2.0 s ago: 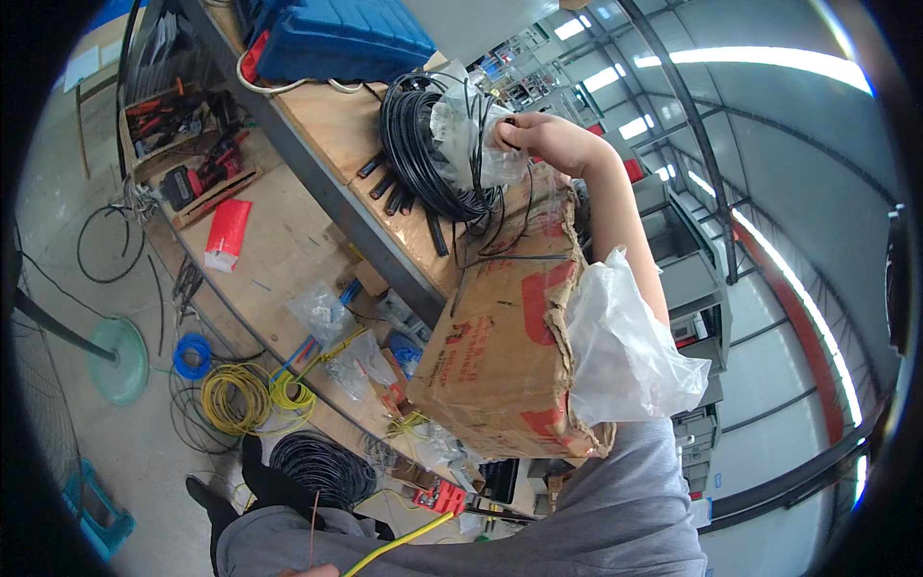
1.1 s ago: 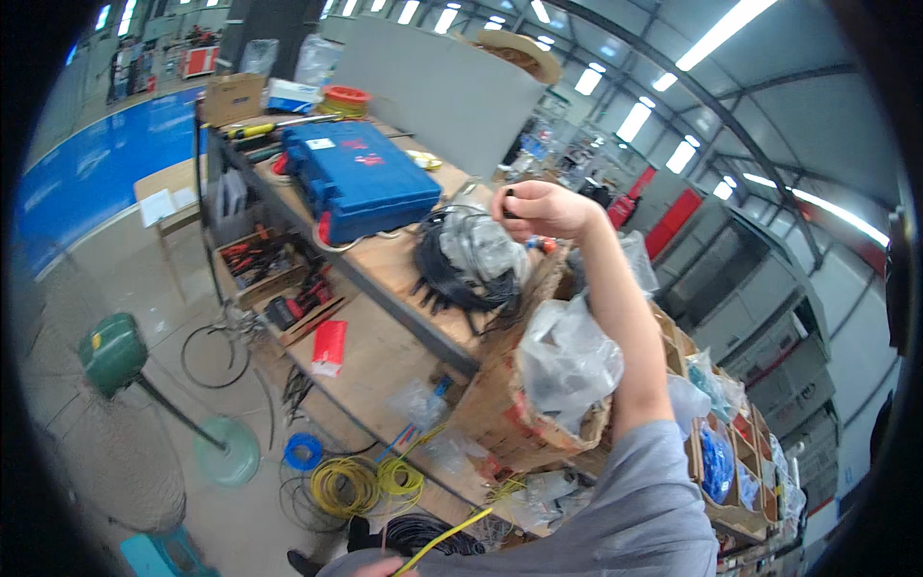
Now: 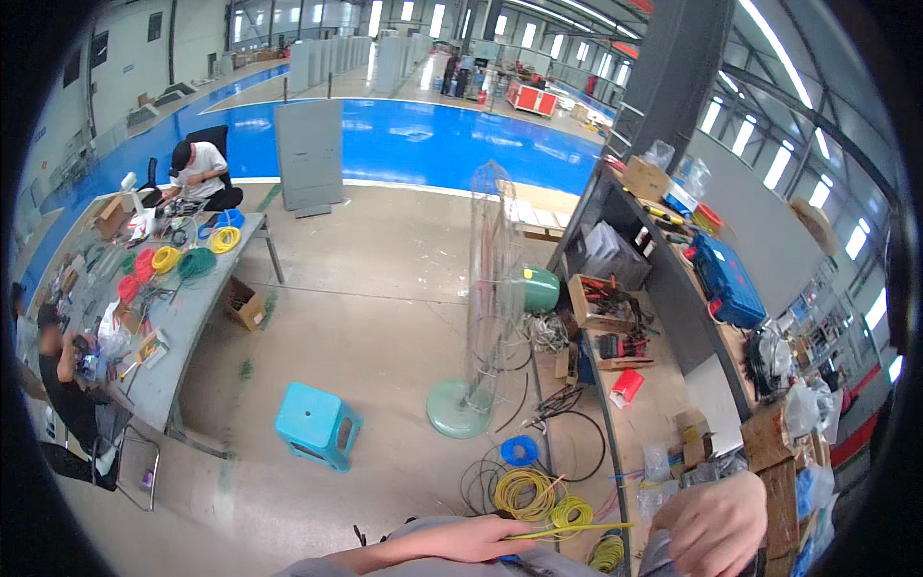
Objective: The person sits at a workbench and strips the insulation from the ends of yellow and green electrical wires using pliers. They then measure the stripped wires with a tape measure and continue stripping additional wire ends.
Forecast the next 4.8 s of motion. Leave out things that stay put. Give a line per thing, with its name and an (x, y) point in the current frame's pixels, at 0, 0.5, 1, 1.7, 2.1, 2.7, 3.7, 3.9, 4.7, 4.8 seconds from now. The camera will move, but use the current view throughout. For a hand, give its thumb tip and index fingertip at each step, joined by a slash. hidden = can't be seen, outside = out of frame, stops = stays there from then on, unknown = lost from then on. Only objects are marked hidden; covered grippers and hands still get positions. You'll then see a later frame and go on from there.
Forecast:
yellow-green wire: (555, 531) (358, 510) (219, 452) (100, 506) hidden hidden hidden hidden hidden hidden
blue-handled pliers: (522, 563) (324, 550) (223, 504) (120, 536) hidden hidden hidden hidden hidden hidden
left hand: (534, 543)/(519, 548) (333, 530)/(336, 542) (217, 478)/(222, 484) (107, 524)/(113, 519) unknown
right hand: outside/(706, 575) (433, 544)/(437, 538) (207, 338)/(223, 351) (187, 480)/(194, 479) (125, 481)/(124, 482) unknown

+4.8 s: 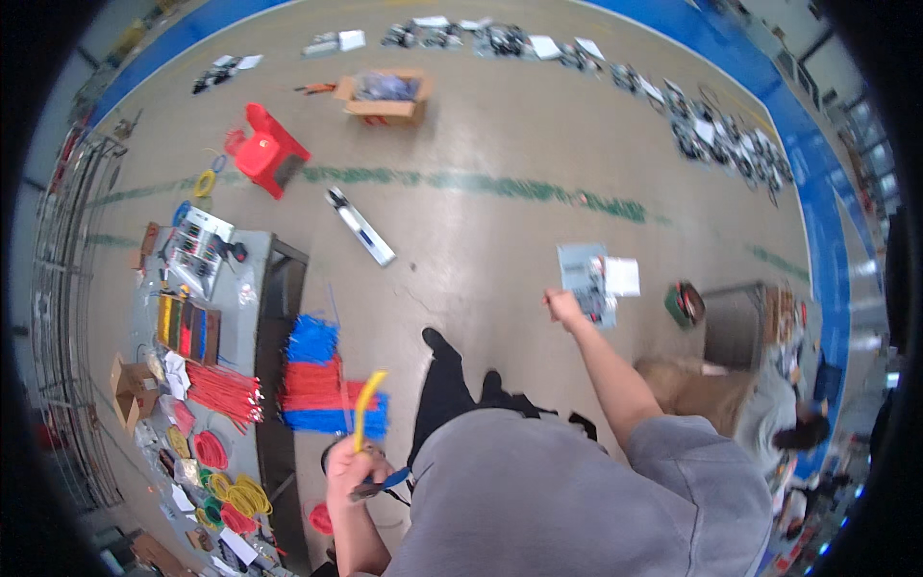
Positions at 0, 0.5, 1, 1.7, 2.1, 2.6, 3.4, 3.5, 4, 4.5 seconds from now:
yellow-green wire: (359, 426) (292, 122) (253, 109) (202, 102) (166, 140) (143, 174) (176, 175) (181, 184) (196, 194) (207, 194)
blue-handled pliers: (381, 485) (278, 152) (266, 109) (211, 98) (177, 126) (152, 163) (181, 168) (186, 178) (204, 193) (214, 194)
red plastic chair: (267, 151) (267, 151) (267, 151) (267, 151) (252, 148) (220, 153) (242, 175) (243, 172) (247, 168) (238, 186)
thin bare copper strand: (343, 404) (275, 120) (236, 120) (186, 137) (165, 147) (142, 176) hidden hidden hidden hidden
left hand: (360, 455)/(367, 451) (281, 136)/(279, 148) (255, 110)/(255, 121) (204, 101)/(207, 108) (171, 133)/(175, 129) (146, 170)/(153, 168) (178, 174)/(180, 170) (184, 184)/(185, 179) (199, 194)/(202, 193) (210, 196)/(210, 191)
right hand: (543, 296)/(542, 308) (530, 268)/(532, 270) (415, 53)/(411, 56) (301, 80)/(306, 82) (210, 118)/(214, 113) (192, 135)/(189, 129) (209, 186)/(208, 178) (212, 189)/(212, 181) (223, 196)/(226, 192) (220, 200)/(222, 198)

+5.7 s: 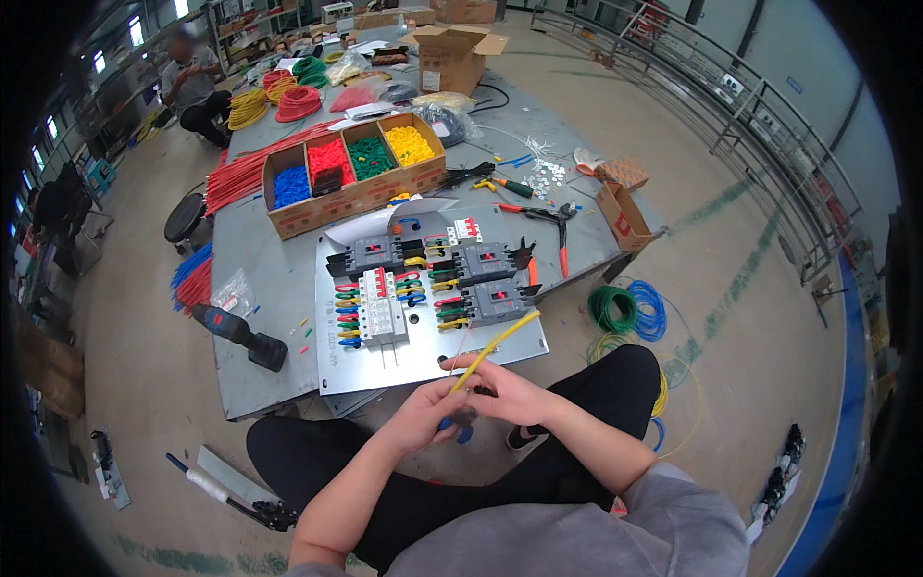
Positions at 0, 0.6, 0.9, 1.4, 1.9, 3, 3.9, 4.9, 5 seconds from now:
yellow-green wire: (476, 362) (437, 323) (434, 310) (374, 304) (333, 296) (317, 306) (323, 299) (291, 276) (282, 287)
blue-handled pliers: (459, 423) (452, 370) (452, 354) (445, 329) (457, 330) (423, 337) stops
left hand: (464, 390)/(470, 406) (436, 353)/(435, 369) (435, 342)/(440, 357) (384, 314)/(397, 332) (336, 306)/(334, 319) (315, 319)/(307, 323) (316, 303)/(305, 298) (281, 265)/(289, 259) (265, 272)/(275, 261)
right hand: (463, 395)/(442, 366) (450, 334)/(440, 337) (452, 336)/(448, 343) (456, 346)/(470, 356) (459, 332)/(483, 354) (418, 329)/(424, 351) (428, 355)/(442, 344) (434, 321)/(425, 313) (430, 327)/(423, 319)

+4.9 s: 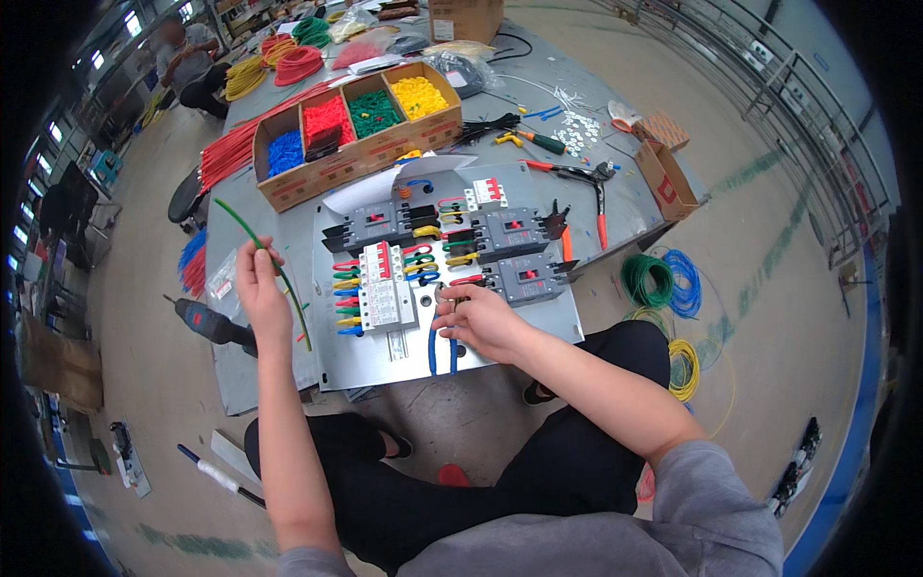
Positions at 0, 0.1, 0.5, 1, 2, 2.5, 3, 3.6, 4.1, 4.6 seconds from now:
yellow-green wire: (274, 263) (261, 279) (270, 298) (321, 289) (511, 289) (492, 284) (483, 273) (468, 278) (466, 272) (473, 273)
left hand: (261, 251)/(271, 242) (239, 263)/(251, 249) (242, 268)/(255, 250) (306, 270)/(326, 259) (471, 361)/(463, 379) (450, 357)/(436, 374) (443, 356)/(432, 372) (428, 359)/(425, 388) (430, 340)/(431, 371) (431, 348)/(429, 380)
right hand: (449, 307)/(439, 295) (444, 314)/(437, 301) (430, 317)/(433, 301) (429, 315)/(429, 292) (538, 215)/(510, 224) (496, 246)/(495, 241) (487, 240)/(492, 235) (458, 280)/(452, 272) (446, 287)/(447, 276) (476, 255)/(482, 243)

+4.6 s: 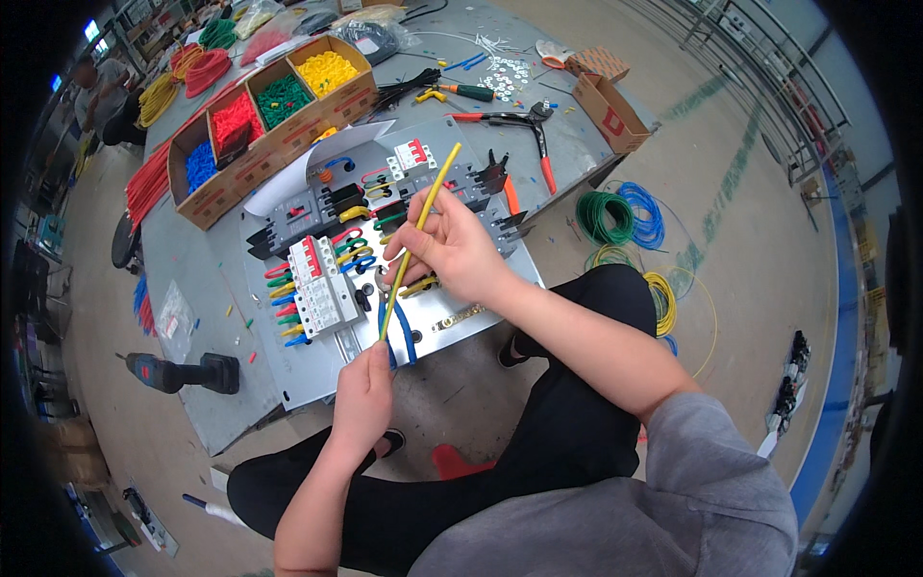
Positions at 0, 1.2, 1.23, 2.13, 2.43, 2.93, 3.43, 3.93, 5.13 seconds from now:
yellow-green wire: (408, 251) (407, 252) (406, 254) (406, 264) (425, 262) (419, 262) (432, 267) (444, 289) (433, 263)
left hand: (382, 344)/(389, 377) (379, 343)/(387, 379) (378, 343)/(386, 378) (390, 347)/(395, 387) (396, 358)/(396, 397) (392, 356)/(398, 397) (398, 364)/(393, 401) (413, 369)/(414, 406) (404, 360)/(405, 398)
right hand: (406, 231)/(412, 216) (382, 297)/(382, 267) (381, 303)/(380, 269) (394, 270)/(385, 258) (418, 244)/(395, 239) (425, 230)/(408, 242) (484, 165)/(447, 237) (498, 167)/(482, 235) (417, 244)/(406, 260)

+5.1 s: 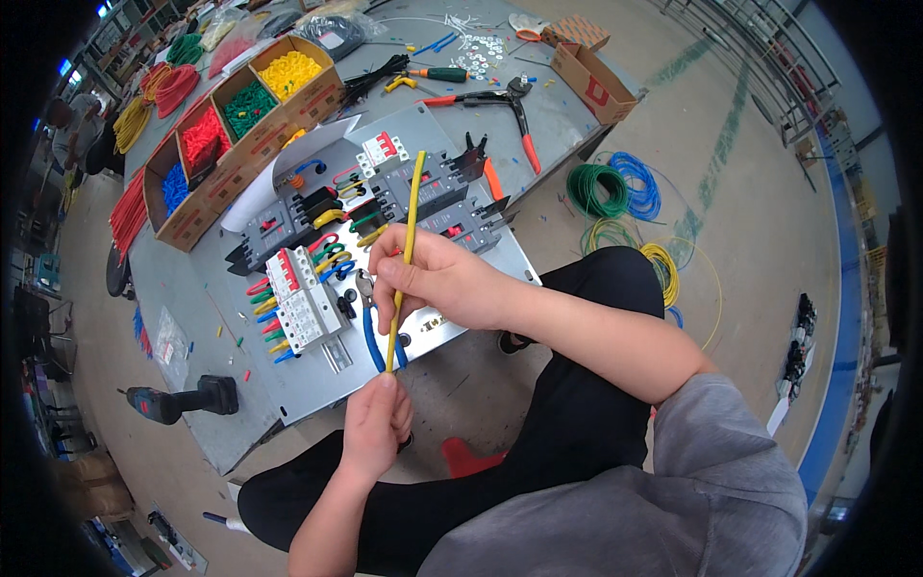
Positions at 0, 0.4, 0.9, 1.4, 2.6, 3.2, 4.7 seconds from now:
yellow-green wire: (405, 268) (404, 274) (411, 278) (420, 268) (424, 265) (423, 261) (407, 251)
right hand: (381, 254)/(374, 270) (394, 252)/(382, 252) (419, 202)/(402, 285) (428, 170)/(409, 226) (431, 190)/(422, 176) (446, 167)/(439, 171) (381, 326)/(380, 326)

